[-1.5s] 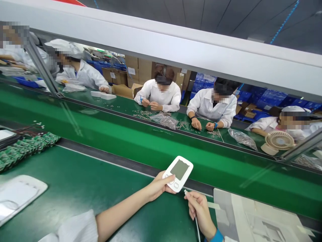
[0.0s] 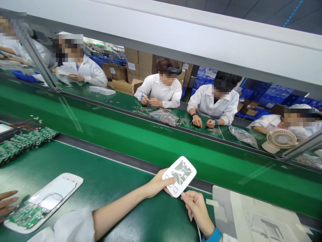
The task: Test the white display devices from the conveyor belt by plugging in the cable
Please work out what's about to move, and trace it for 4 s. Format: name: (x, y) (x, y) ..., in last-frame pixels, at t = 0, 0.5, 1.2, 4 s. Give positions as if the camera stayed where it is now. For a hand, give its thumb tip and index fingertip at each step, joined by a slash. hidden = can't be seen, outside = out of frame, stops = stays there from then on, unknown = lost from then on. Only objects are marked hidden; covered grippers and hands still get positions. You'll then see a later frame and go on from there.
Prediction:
white cable: (196, 223) (197, 224) (197, 224) (194, 215)
white display device: (180, 176) (180, 177) (178, 176) (166, 148)
left hand: (177, 180)/(180, 175) (177, 179)/(179, 175) (178, 180)/(178, 177) (162, 156)/(162, 152)
right hand: (183, 193)/(181, 201) (183, 192)/(181, 201) (184, 192)/(182, 200) (195, 216)/(195, 201)

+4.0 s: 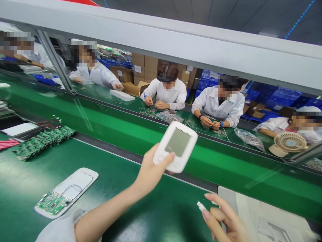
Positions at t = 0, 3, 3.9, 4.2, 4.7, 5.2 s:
white cable: (203, 209) (200, 219) (212, 218) stops
white display device: (176, 147) (220, 166) stops
white display device: (68, 192) (144, 226) (190, 175) stops
left hand: (174, 153)/(173, 150) (135, 232)/(137, 223) (186, 175)/(188, 173) (185, 174)/(187, 172) (187, 177)/(183, 176) (187, 180)/(183, 178)
right hand: (204, 210)/(203, 196) (193, 192)/(193, 196) (200, 190)/(201, 195) (199, 191)/(200, 197) (197, 189)/(198, 196) (198, 190)/(198, 194)

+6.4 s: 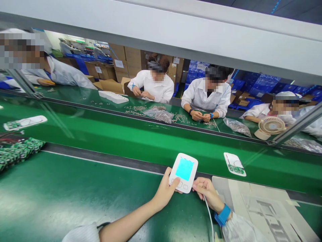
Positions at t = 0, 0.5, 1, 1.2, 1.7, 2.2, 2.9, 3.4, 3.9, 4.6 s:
white cable: (208, 209) (208, 210) (208, 209) (208, 210) (207, 210) (206, 210) (208, 211) (208, 209) (210, 207) (207, 202)
white display device: (184, 173) (184, 173) (184, 172) (183, 172) (183, 171) (182, 172) (182, 172) (182, 172) (171, 163) (162, 153)
left hand: (180, 178)/(177, 176) (181, 178)/(177, 176) (180, 176)/(177, 175) (180, 176)/(177, 174) (179, 175)/(176, 174) (179, 175)/(175, 175) (179, 175)/(175, 175) (178, 174)/(175, 174) (169, 163)/(166, 164) (175, 156)/(170, 148)
right hand: (193, 186)/(193, 187) (193, 185)/(193, 188) (192, 186)/(193, 182) (192, 185)/(192, 180) (192, 184)/(194, 167) (192, 185)/(194, 168) (192, 185)/(193, 167) (192, 185)/(193, 167) (195, 186)/(190, 173) (194, 187)/(189, 180)

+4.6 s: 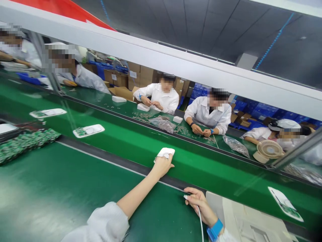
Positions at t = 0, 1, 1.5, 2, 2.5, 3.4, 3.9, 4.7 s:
white cable: (200, 214) (200, 209) (201, 211) (199, 212) (193, 222) (199, 239) stops
white display device: (165, 156) (189, 166) stops
white display device: (89, 130) (103, 134) (110, 135) (124, 140) (145, 147) (176, 176) stops
left hand: (173, 164)/(170, 156) (99, 140)/(95, 140) (105, 141)/(100, 139) unknown
right hand: (188, 196)/(185, 190) (190, 195)/(186, 191) (190, 195)/(186, 191) (192, 191)/(188, 187) (191, 187)/(189, 191) (185, 199)/(184, 202) stops

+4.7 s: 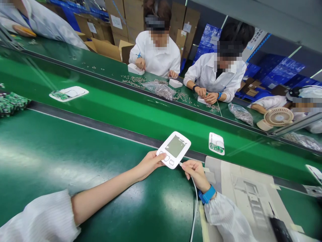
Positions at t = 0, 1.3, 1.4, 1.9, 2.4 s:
white display device: (174, 149) (175, 168) (175, 170) (174, 176) (174, 178)
left hand: (167, 154)/(172, 155) (165, 184)/(172, 184) (165, 188)/(171, 189) (162, 197)/(169, 201) (161, 199)/(171, 202)
right hand: (182, 165)/(180, 168) (189, 185)/(191, 192) (190, 189)/(190, 195) (198, 199)/(206, 164) (197, 200)/(202, 168)

